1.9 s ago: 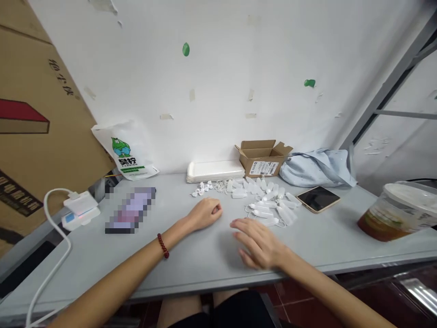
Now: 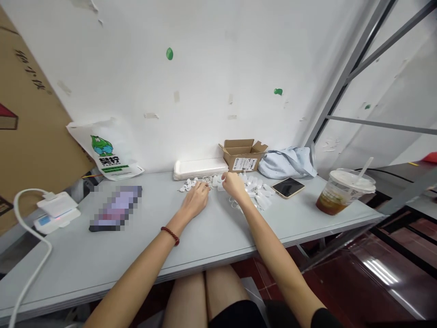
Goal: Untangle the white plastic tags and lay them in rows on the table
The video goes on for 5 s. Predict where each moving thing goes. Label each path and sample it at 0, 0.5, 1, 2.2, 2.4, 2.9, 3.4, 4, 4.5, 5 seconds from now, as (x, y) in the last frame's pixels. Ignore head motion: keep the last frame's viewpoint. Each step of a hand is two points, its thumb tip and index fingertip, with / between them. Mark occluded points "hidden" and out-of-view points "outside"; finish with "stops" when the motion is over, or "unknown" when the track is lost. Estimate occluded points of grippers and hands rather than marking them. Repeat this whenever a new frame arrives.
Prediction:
bunch of white plastic tags: (245, 200) (245, 200) (245, 200) (245, 200) (245, 200) (245, 200) (245, 200) (245, 200) (224, 194) (208, 192)
left hand: (207, 193)/(211, 192) (205, 194)/(212, 190) (196, 190)/(203, 188) (210, 198)/(212, 192) (208, 196)/(210, 190) (202, 189)/(204, 187) (202, 194)/(206, 188) (202, 193)/(208, 188) (208, 193)/(211, 189) (219, 192)/(215, 196)
right hand: (229, 183)/(223, 181) (223, 190)/(218, 187) (235, 179)/(229, 175) (250, 168)/(246, 166) (229, 186)/(221, 182) (221, 192)/(215, 190) (220, 190)/(212, 188) (253, 206)/(242, 196) (228, 198)/(225, 194) (209, 200)/(205, 197)

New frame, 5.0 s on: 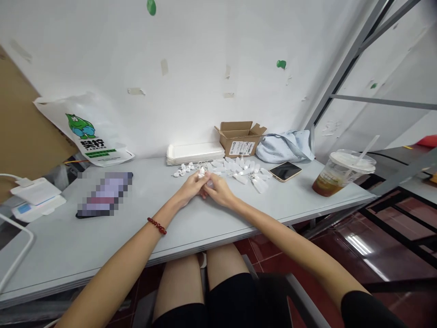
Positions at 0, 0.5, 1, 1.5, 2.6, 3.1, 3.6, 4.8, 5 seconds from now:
bunch of white plastic tags: (203, 175) (202, 182) (197, 183) (199, 180) (192, 174) (197, 180) stops
left hand: (214, 175)/(210, 179) (203, 171)/(206, 178) (208, 177)/(203, 179) (209, 185)/(204, 184) (193, 163)/(192, 180) (197, 168)/(197, 173) (184, 161)/(198, 165) (193, 163)/(198, 164) (197, 165)/(201, 166)
right hand: (204, 183)/(200, 181) (208, 177)/(208, 172) (225, 172)/(216, 167) (244, 174)/(240, 171) (194, 160)/(187, 175) (189, 175)/(191, 175) (188, 193)/(187, 176) (188, 191)/(192, 181) (188, 191)/(192, 183)

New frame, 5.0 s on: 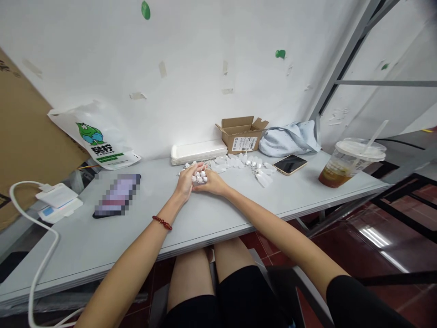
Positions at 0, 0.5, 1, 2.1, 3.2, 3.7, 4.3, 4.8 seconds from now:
bunch of white plastic tags: (200, 177) (206, 169) (205, 169) (200, 171) stops
left hand: (200, 164)/(204, 164) (199, 166)/(201, 166) (194, 169)/(197, 172) (190, 159)/(190, 166) (197, 169)/(198, 167) (193, 168)/(194, 169) (184, 160)/(185, 161) (199, 167)/(201, 168)
right hand: (193, 189)/(196, 181) (201, 178)/(203, 172) stops

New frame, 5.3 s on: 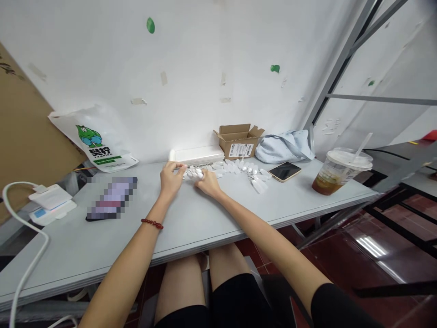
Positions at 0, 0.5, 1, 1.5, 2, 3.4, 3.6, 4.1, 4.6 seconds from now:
bunch of white plastic tags: (197, 173) (199, 174) (201, 172) (203, 173) (196, 179) (200, 181) stops
left hand: (184, 165)/(185, 167) (195, 176)/(194, 178) (192, 171)/(191, 174) (196, 177)/(195, 177) (193, 175)/(190, 183) (200, 184)/(192, 184) stops
right hand: (198, 183)/(199, 179) (197, 185)/(198, 178) (197, 181)/(199, 176) (200, 183)/(201, 178) (202, 180)/(197, 176) (201, 193)/(201, 181) stops

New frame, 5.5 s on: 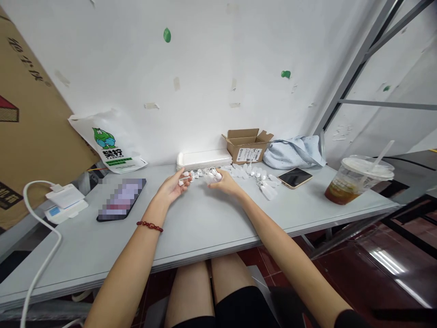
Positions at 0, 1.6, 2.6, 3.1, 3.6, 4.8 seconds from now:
bunch of white plastic tags: (215, 176) (210, 179) (209, 181) (208, 182) (207, 182) (211, 179)
left hand: (189, 169)/(190, 174) (208, 180)/(208, 182) (208, 182)/(199, 189) (207, 182)/(200, 186) unknown

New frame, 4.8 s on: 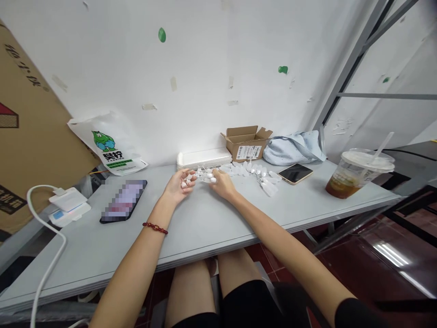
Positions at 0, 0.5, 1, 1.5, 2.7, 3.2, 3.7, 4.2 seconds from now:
left hand: (191, 170)/(194, 173) (204, 178)/(204, 177) (207, 180)/(208, 180) (206, 180)/(202, 186) (207, 179)/(202, 185) (205, 177)/(202, 185) (200, 175)/(197, 183) (195, 174)/(196, 177)

